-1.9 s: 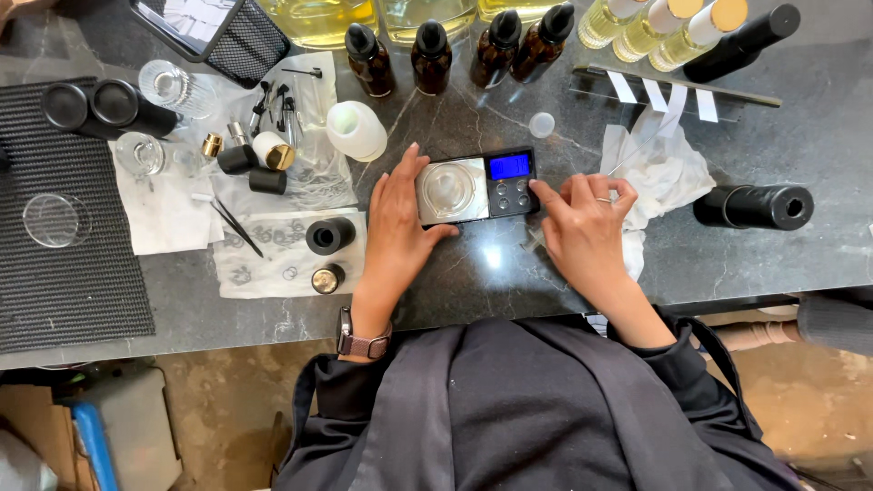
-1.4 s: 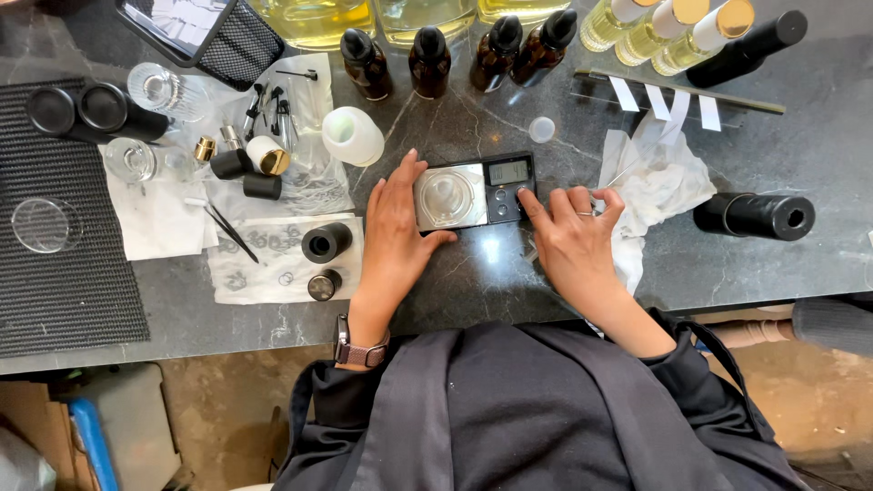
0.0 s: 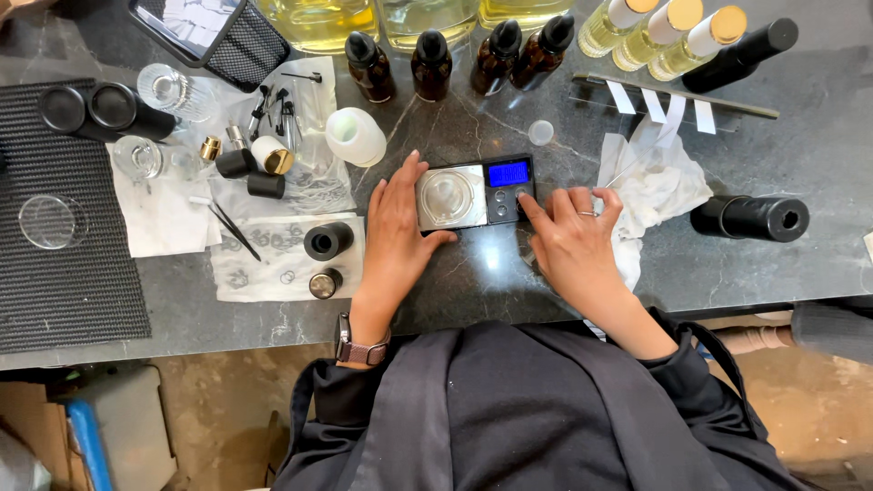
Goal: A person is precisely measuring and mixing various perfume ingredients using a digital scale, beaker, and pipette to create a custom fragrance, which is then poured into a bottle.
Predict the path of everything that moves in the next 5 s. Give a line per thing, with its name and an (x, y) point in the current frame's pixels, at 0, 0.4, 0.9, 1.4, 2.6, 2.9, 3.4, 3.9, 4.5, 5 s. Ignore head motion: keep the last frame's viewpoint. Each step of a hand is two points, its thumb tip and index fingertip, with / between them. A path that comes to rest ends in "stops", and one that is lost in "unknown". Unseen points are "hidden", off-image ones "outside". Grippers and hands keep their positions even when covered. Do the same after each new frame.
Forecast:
flat glass bottle of yellow oil: (322, 23) (322, 23) (322, 23) outside (441, 118) (436, 131) (448, 139) (448, 139) (448, 139) (431, 141)
left hand: (455, 244)/(413, 152) (455, 245)/(417, 157) (455, 289)/(406, 247) (439, 293)/(419, 275) (434, 294)/(420, 273) (431, 295)/(419, 276) (426, 300)/(417, 284) (439, 252)/(385, 208) (397, 259)/(385, 219) (426, 158)/(418, 95)
right hand: (545, 231)/(525, 203) (563, 248)/(553, 248) (522, 136)/(508, 94) (314, 23)/outside (466, 146)/(432, 87) (459, 153)/(425, 101) (614, 159)/(582, 123) (532, 230)/(525, 161) (547, 193)/(535, 132) (432, 127)/(462, 108)

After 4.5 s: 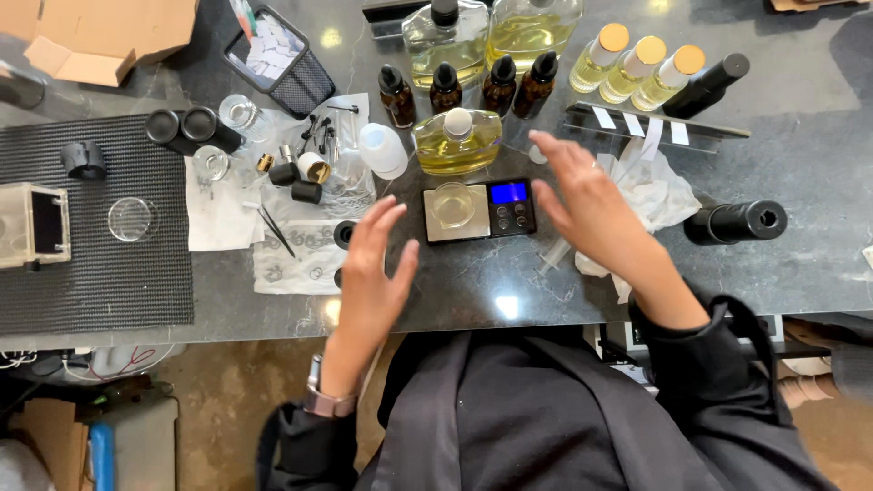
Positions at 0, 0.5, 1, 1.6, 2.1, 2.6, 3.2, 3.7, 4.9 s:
flat glass bottle of yellow oil: (458, 145) (447, 152) (433, 142) (439, 146) (440, 150) (462, 138) stops
clear plastic syringe with needle: (555, 254) (555, 254) (555, 254) (555, 254) (555, 254) (555, 254) (590, 229) (771, 174) (450, 41)
left hand: (414, 243)/(406, 206) (443, 169)/(438, 116) (445, 167)/(426, 130) (443, 170)/(435, 124) (443, 164)/(427, 131) (443, 163)/(437, 112) (446, 163)/(439, 113) stops
right hand: (544, 189)/(531, 136) (449, 144)/(474, 128) (465, 148)/(440, 121) (460, 145)/(433, 102) (466, 140)/(443, 124) (577, 212)/(569, 202) (561, 260)/(561, 266) (779, 240)/(775, 208) (465, 2)/(452, 27)

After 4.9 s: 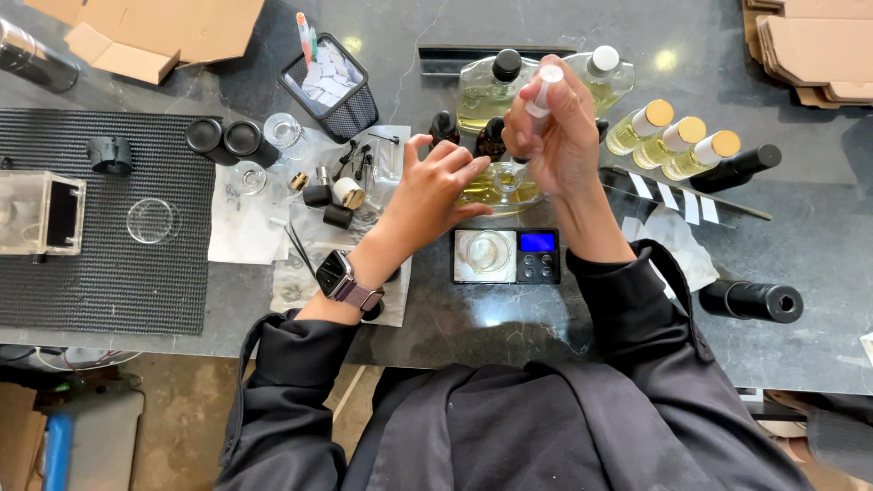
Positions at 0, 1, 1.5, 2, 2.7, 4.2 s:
flat glass bottle of yellow oil: (502, 187) (504, 187) (503, 192) (501, 191) (483, 192) (477, 189)
clear plastic syringe with needle: (535, 116) (545, 110) (547, 123) (629, 164) (550, 199) (541, 208)
right hand: (552, 81)/(530, 97) (572, 49)/(538, 107) (592, 42)/(546, 112) (793, 100)/(710, 133) (607, 142)/(545, 190) (546, 193)/(531, 185)

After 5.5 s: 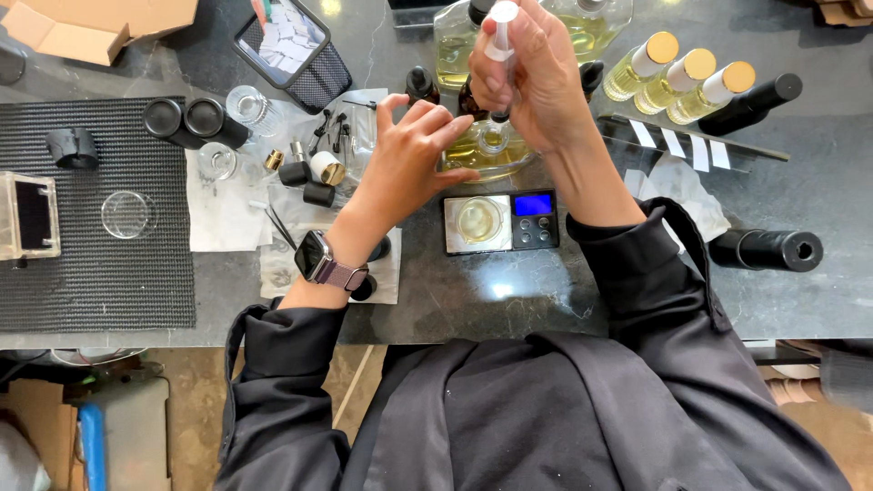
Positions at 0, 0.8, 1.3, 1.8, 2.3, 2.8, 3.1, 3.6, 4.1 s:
flat glass bottle of yellow oil: (487, 150) (487, 152) (490, 151) (474, 155) (469, 155) (468, 153) (468, 154) (487, 151) (487, 152)
clear plastic syringe with needle: (499, 61) (514, 72) (555, 87) (548, 158) (531, 157) (526, 153) (524, 157) (647, 78) (506, 78)
right hand: (511, 16)/(490, 38) (554, 13)/(487, 35) outside/(592, 35) (644, 73)/(550, 141) (570, 107)/(523, 133) (539, 123)/(515, 132) (527, 128)/(509, 128) (834, 20)/(734, 63) (524, 45)/(508, 55)

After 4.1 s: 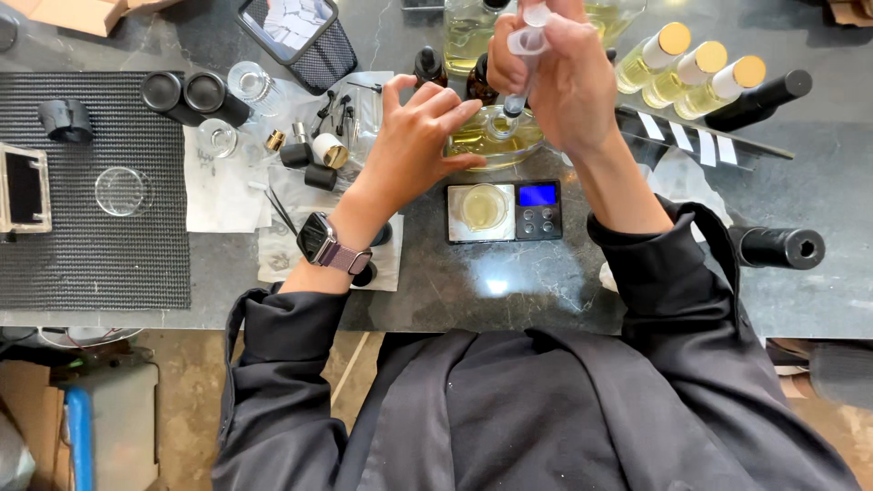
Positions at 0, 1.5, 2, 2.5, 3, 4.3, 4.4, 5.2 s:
flat glass bottle of yellow oil: (495, 139) (496, 139) (479, 140) (476, 142) (475, 142) (497, 138) stops
clear plastic syringe with needle: (524, 57) (640, 73) (554, 122) (547, 127) (547, 129) (672, 64) (641, 60) (530, 56)
right hand: (545, 23)/(527, 34) outside/(761, 42) (624, 41)/(545, 114) (582, 78)/(538, 116) (562, 100)/(534, 112) outside/(759, 60) (757, 14)/(660, 55) (538, 8)/(532, 48)

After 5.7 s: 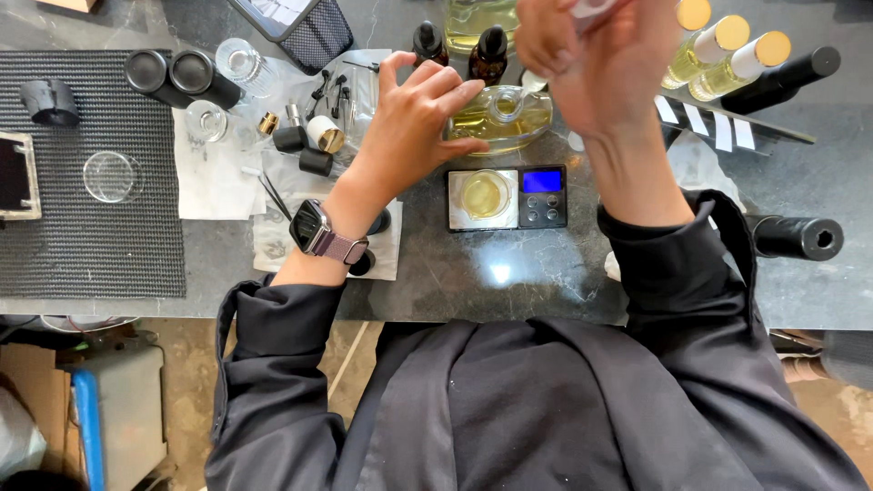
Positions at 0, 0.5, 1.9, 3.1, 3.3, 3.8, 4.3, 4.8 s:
silver-white screw cap: hidden hidden hidden (606, 200) (589, 131) (504, 100) (510, 103) (506, 109)
clear plastic syringe with needle: (566, 38) (564, 141) (639, 184) (600, 282) stops
right hand: outside/(572, 26) (633, 90)/(552, 161) (674, 176)/(626, 190) (607, 211)/(609, 191) (599, 154)/(588, 133) (505, 116)/(519, 105) (522, 123)/(511, 88) (503, 107)/(524, 94)

